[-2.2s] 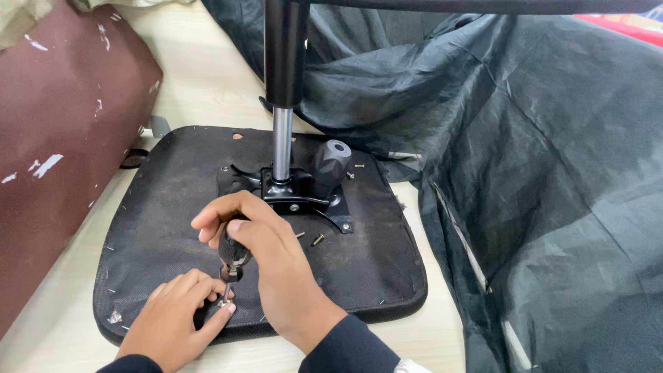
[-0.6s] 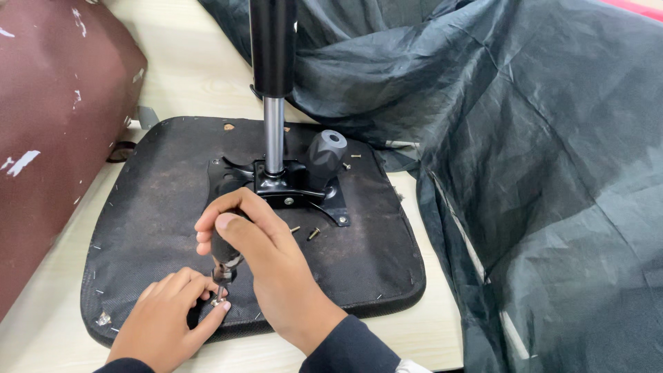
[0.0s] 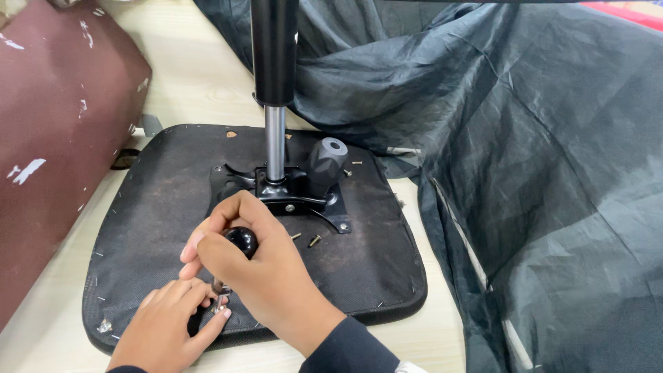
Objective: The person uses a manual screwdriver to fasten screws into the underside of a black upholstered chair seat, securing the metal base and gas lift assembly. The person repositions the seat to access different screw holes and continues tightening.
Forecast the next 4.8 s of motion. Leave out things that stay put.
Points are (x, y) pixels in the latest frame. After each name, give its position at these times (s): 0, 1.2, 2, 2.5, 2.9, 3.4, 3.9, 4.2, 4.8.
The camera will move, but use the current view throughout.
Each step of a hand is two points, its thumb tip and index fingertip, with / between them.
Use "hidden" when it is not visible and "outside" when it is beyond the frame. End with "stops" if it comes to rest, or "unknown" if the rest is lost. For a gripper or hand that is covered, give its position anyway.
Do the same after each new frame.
black-handled screwdriver: (234, 253) (214, 259) (204, 252) (211, 242) (205, 258) (229, 249) (230, 261) (233, 250) (224, 269)
left hand: (225, 314)/(215, 296) (229, 316)/(219, 280) (233, 312)/(217, 294) (230, 315)/(220, 294) (234, 313)/(226, 298) (233, 312)/(222, 298) (232, 312)/(218, 299) (231, 313)/(211, 299) (232, 312)/(212, 301)
right hand: (204, 237)/(212, 237) (159, 271)/(214, 245) (165, 266)/(187, 240) (169, 251)/(199, 216) (197, 219)/(174, 222) (197, 231)/(235, 215) (220, 232)/(210, 226) (203, 247)/(216, 237) (223, 251)/(204, 242)

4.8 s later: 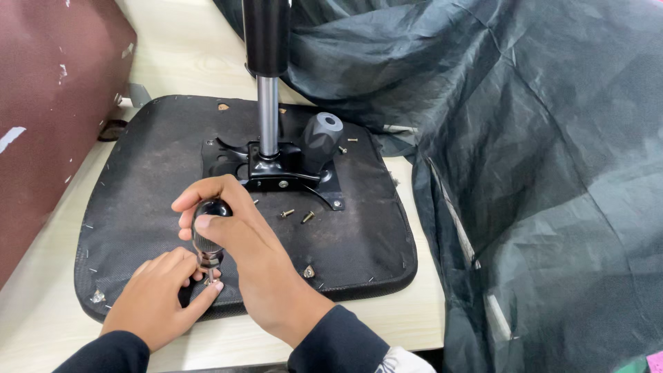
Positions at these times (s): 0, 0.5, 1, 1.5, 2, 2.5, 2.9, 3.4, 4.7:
black-handled screwdriver: (210, 242) (213, 225) (205, 231) (202, 224) (218, 231) (216, 248) (224, 241) (196, 247) (207, 235)
short silver screw: (210, 283) (211, 287) (211, 291) (211, 295) (209, 291) (208, 291) (210, 293) (210, 296) (216, 296)
left hand: (222, 286)/(201, 275) (220, 291)/(202, 279) (220, 295)/(212, 279) (218, 296)/(207, 289) (210, 299)/(205, 289) (213, 295)/(208, 289) (215, 297)/(210, 288) (214, 300)/(208, 287) (219, 301)/(215, 287)
right hand: (209, 224)/(188, 215) (181, 214)/(206, 205) (196, 181)/(185, 199) (167, 205)/(186, 203) (181, 189)/(194, 192) (198, 217)/(198, 218) (186, 211)/(196, 219) (209, 207)/(174, 200) (186, 192)/(200, 183)

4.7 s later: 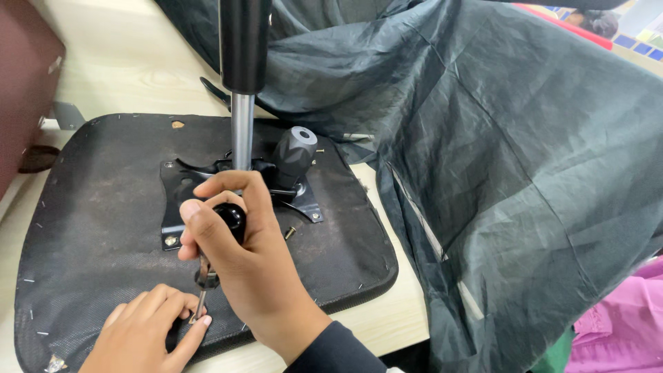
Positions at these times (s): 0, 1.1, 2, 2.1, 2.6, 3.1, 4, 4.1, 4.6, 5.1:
black-handled screwdriver: (215, 251) (225, 269) (208, 273) (206, 275) (216, 275) (222, 269) (205, 263) (210, 260) (193, 284) (217, 270)
left hand: (200, 325)/(194, 311) (208, 323)/(198, 305) (206, 321)/(194, 309) (207, 322)/(193, 308) (208, 322)/(193, 306) (205, 323)/(191, 308) (202, 324)/(191, 308) (201, 323)/(193, 307) (201, 323)/(183, 314) (198, 326)/(189, 294)
right hand: (193, 209)/(203, 199) (194, 232)/(216, 233) (204, 236)/(186, 233) (194, 242)/(185, 234) (191, 252)/(201, 248) (180, 244)/(181, 255) (194, 238)/(186, 238) (199, 229)/(191, 231) (173, 292)/(170, 274) (173, 255)/(212, 275)

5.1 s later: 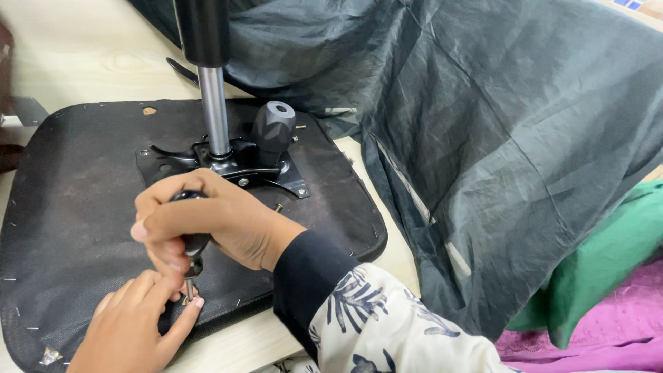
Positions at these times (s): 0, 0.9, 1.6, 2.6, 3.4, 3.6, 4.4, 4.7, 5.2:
black-handled screwdriver: (191, 241) (116, 265) (193, 221) (156, 209) (383, 184) (394, 199) (350, 200) (337, 216) (328, 244)
short silver screw: (190, 300) hidden hidden hidden (211, 248) stops
left hand: (191, 308)/(180, 278) (196, 259)/(184, 246) (181, 311)/(171, 298) (184, 284)/(169, 262) (173, 309)/(140, 290) (163, 305)/(112, 289) (144, 316)/(122, 288) (87, 308)/(75, 277) (97, 297)/(76, 277)
right hand: (142, 228)/(186, 246) (57, 263)/(79, 302) (152, 230)/(168, 207) (106, 221)/(136, 244) (368, 137)/(372, 148) (367, 164)/(367, 166) (335, 212)/(342, 206) (329, 228)/(335, 210) (323, 255)/(327, 235)

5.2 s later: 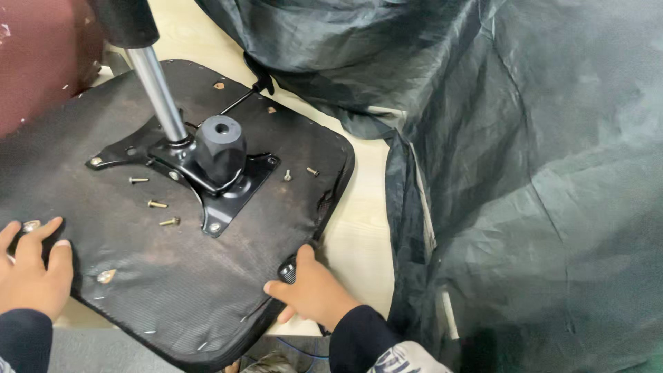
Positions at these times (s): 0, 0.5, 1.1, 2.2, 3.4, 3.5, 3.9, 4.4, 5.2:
black-handled screwdriver: (289, 271) (362, 166) (335, 155) (335, 281) (330, 322) (317, 336) (280, 353) (377, 217) (366, 191)
black chair seat with gas lift assembly: (176, 186) (172, 185) (159, 186) (190, 198) (161, 198) (154, 199) (154, 200) (161, 199) (175, 196)
left hand: (64, 250)/(52, 228) (147, 293)/(78, 291) (132, 288)/(54, 281) (84, 233)/(72, 200) (85, 295)/outside (68, 288)/outside (33, 251)/outside (51, 310)/(51, 306) (71, 294)/(44, 303)
right hand: (268, 285)/(301, 257) (341, 168)/(350, 170) (318, 167)/(340, 146) (304, 284)/(356, 276) (294, 271)/(303, 288) (280, 281)/(291, 298) (235, 303)/(255, 321) (349, 175)/(353, 182) (339, 158)/(352, 164)

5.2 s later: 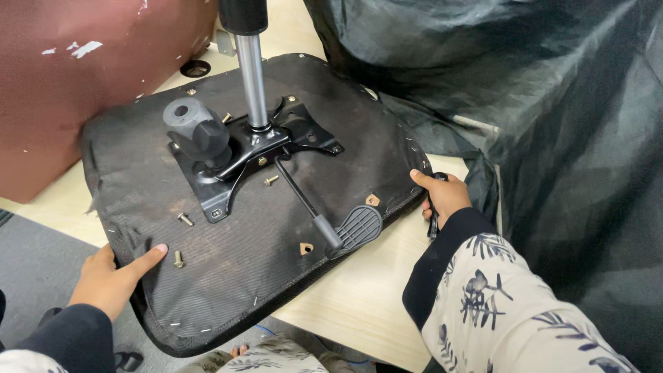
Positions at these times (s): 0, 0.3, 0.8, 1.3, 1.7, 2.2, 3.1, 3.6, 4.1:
black-handled screwdriver: (435, 212) (426, 239) (371, 304) (327, 346) (335, 370) (373, 355) (210, 226) (211, 234) (205, 235)
black chair seat with gas lift assembly: (254, 181) (250, 181) (234, 172) (241, 167) (251, 172) (260, 174) (205, 174) stops
brass-toned metal screw: (178, 259) (178, 259) (178, 259) (178, 259) (178, 259) (90, 201) (143, 172) stops
left hand: (161, 250)/(139, 251) (147, 234)/(134, 233) (125, 203)/(115, 197) (144, 167)/(144, 162) (132, 153)/(116, 139) (127, 207)/(130, 196) (168, 172)/(165, 170) (169, 175)/(168, 169) (168, 176)/(170, 168)
right hand: (414, 173)/(426, 181) (406, 194)/(417, 206) (369, 233)/(381, 247) (341, 269)/(364, 286) (359, 297)/(383, 314) (359, 298)/(402, 322) (195, 223)/(217, 219) (195, 226)/(218, 230) (191, 225)/(212, 231)

